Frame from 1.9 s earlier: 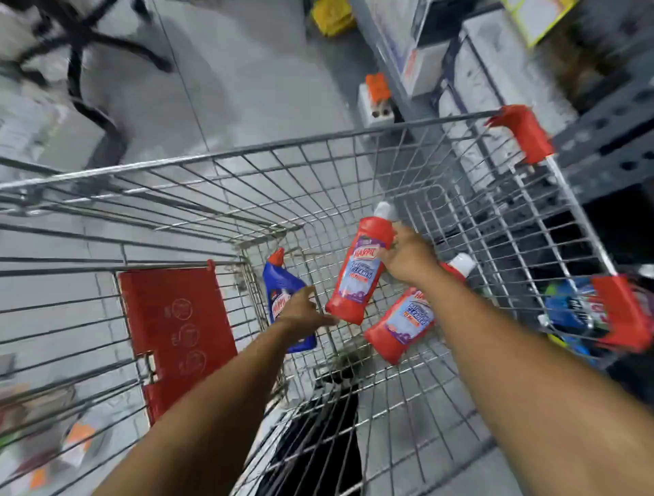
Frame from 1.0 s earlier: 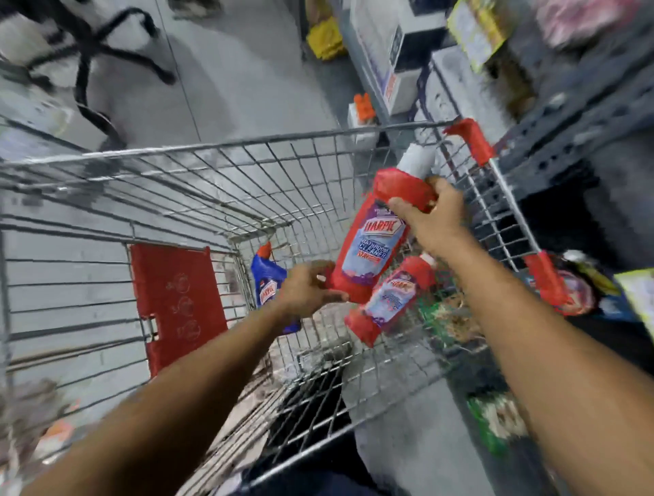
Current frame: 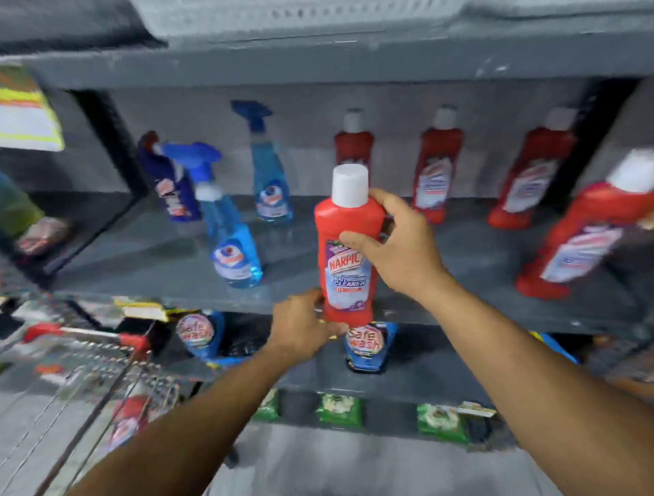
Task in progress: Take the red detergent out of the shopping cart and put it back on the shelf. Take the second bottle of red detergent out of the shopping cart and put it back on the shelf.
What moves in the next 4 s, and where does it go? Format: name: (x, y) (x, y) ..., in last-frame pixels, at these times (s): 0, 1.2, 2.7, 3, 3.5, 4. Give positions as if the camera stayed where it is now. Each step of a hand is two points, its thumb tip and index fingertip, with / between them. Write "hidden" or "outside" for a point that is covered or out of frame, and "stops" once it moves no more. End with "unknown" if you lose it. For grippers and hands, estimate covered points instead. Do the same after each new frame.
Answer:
red Harpic bottle with white cap: (348, 254) hidden hidden hidden (497, 235) (497, 235)
red Harpic bottle with white cap: (127, 422) (127, 422) (4, 389) outside (293, 253) (411, 234)
left hand: (349, 327)/(334, 302) (70, 407)/(61, 402) (49, 451)/(42, 442) (18, 410)/(0, 393) (300, 335)/(287, 311) (400, 297)/(384, 274)
right hand: (340, 237)/(356, 190) (208, 249)/(208, 220) outside outside (267, 240)/(288, 206) (396, 220)/(417, 189)

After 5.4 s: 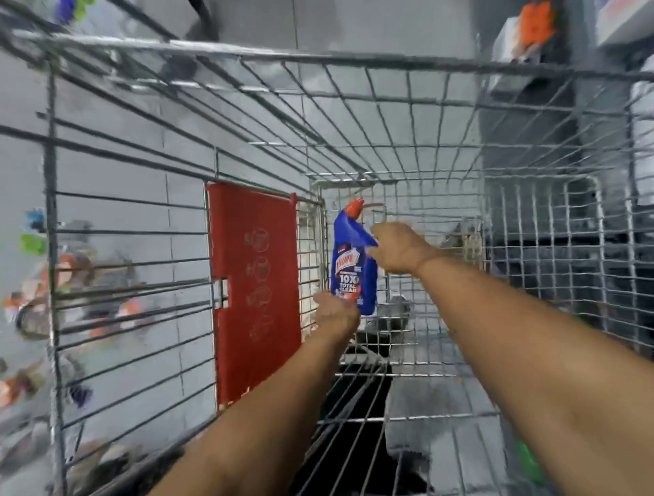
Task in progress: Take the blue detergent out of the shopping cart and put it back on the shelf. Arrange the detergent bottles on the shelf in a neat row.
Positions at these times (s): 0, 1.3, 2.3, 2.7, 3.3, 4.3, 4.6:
dark blue Harpic bottle with orange cap: (354, 262) outside hidden hidden hidden hidden hidden
left hand: (348, 299)/(340, 301) outside unknown

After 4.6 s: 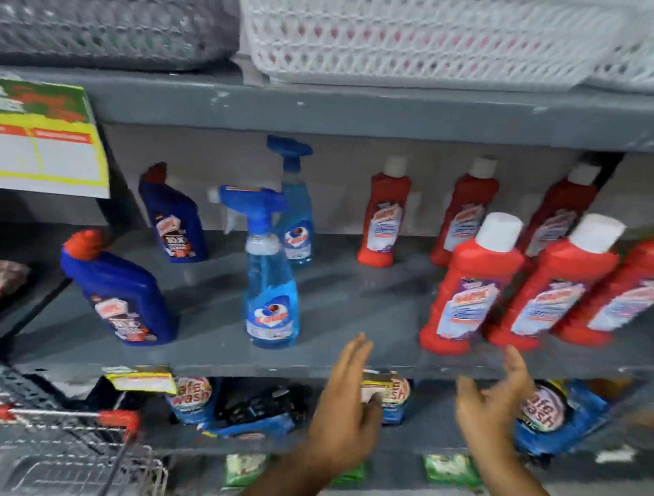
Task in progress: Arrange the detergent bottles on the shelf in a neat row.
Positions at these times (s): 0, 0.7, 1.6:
red Harpic bottle with white cap: (553, 289) (553, 289) (499, 287)
red Harpic bottle with white cap: (471, 291) (405, 291) (396, 289)
left hand: (377, 392)/(374, 340) (385, 369)/(388, 310) (500, 374)/(498, 315)
right hand: (459, 372)/(495, 352) (411, 374)/(417, 320) (509, 369)/(516, 317)

